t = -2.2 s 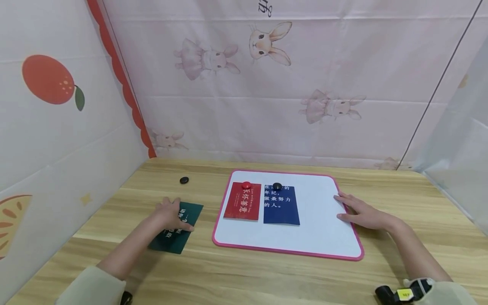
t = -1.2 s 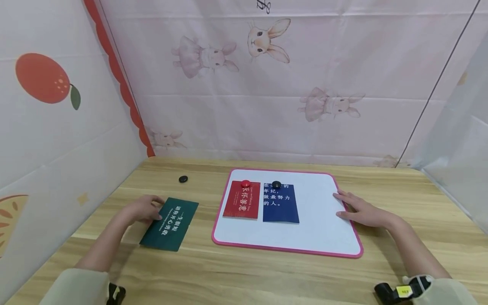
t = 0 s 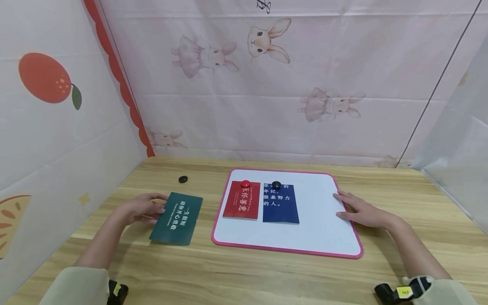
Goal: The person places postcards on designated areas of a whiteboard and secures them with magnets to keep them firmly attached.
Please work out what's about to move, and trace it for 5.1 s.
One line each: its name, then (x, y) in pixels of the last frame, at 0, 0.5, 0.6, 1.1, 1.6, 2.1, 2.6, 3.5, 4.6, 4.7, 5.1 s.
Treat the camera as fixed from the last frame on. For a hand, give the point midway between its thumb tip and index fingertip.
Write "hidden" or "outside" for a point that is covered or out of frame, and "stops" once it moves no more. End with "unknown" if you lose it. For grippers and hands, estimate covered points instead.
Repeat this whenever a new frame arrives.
dark green postcard: (177, 219) (181, 215) (182, 214) (190, 211) (198, 208) (205, 205) (212, 204) (236, 198) (258, 193) (260, 193) (267, 192)
left hand: (163, 204) (166, 202) (167, 202) (174, 199) (183, 196) (191, 194) (197, 192) (218, 187) (241, 182) (243, 182) (248, 181)

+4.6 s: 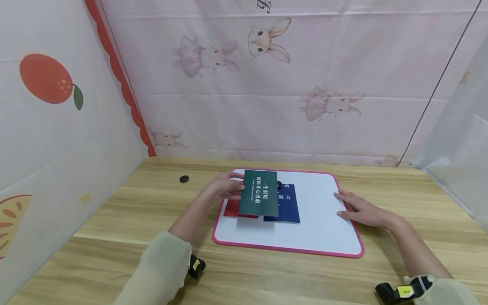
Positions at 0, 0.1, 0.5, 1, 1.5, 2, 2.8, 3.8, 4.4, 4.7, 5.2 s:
dark green postcard: (259, 192) (261, 192) (267, 192) (277, 193) (287, 195) (296, 196) (306, 196) (314, 199) (317, 200) stops
left hand: (242, 181) (243, 181) (249, 180) (258, 181) (267, 182) (275, 183) (285, 184) (294, 186) (298, 188) (297, 191) (297, 192)

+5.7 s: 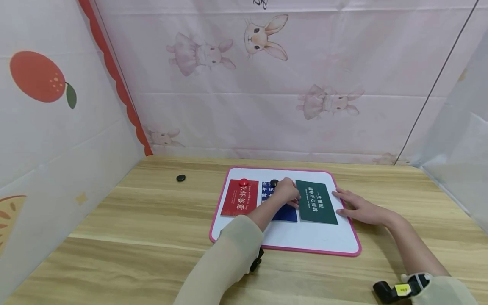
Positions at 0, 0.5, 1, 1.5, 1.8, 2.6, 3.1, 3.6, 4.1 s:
left hand: (294, 193) (295, 195) (296, 197) (294, 192) (288, 185) (256, 176) (235, 173) (213, 170) (190, 172)

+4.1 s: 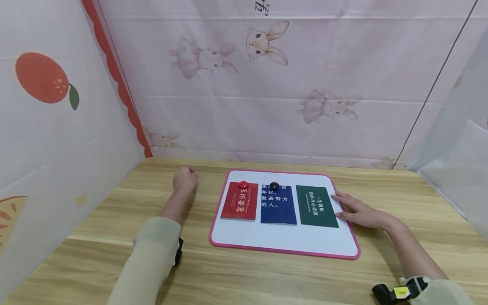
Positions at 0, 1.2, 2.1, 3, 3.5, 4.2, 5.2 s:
round black magnet: hidden (184, 179) (186, 178) (200, 172) (208, 170) (225, 170) (249, 174)
left hand: (191, 174) (180, 181) (184, 180) (198, 173) (206, 172) (224, 172) (248, 177)

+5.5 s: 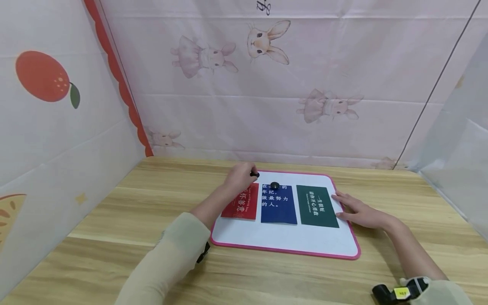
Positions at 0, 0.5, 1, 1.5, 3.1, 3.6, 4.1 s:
round black magnet: (255, 175) (264, 175) (272, 175) (279, 176) (303, 181) (311, 183) (313, 186)
left hand: (254, 176) (263, 178) (270, 178) (277, 178) (299, 182) (306, 185) (309, 187)

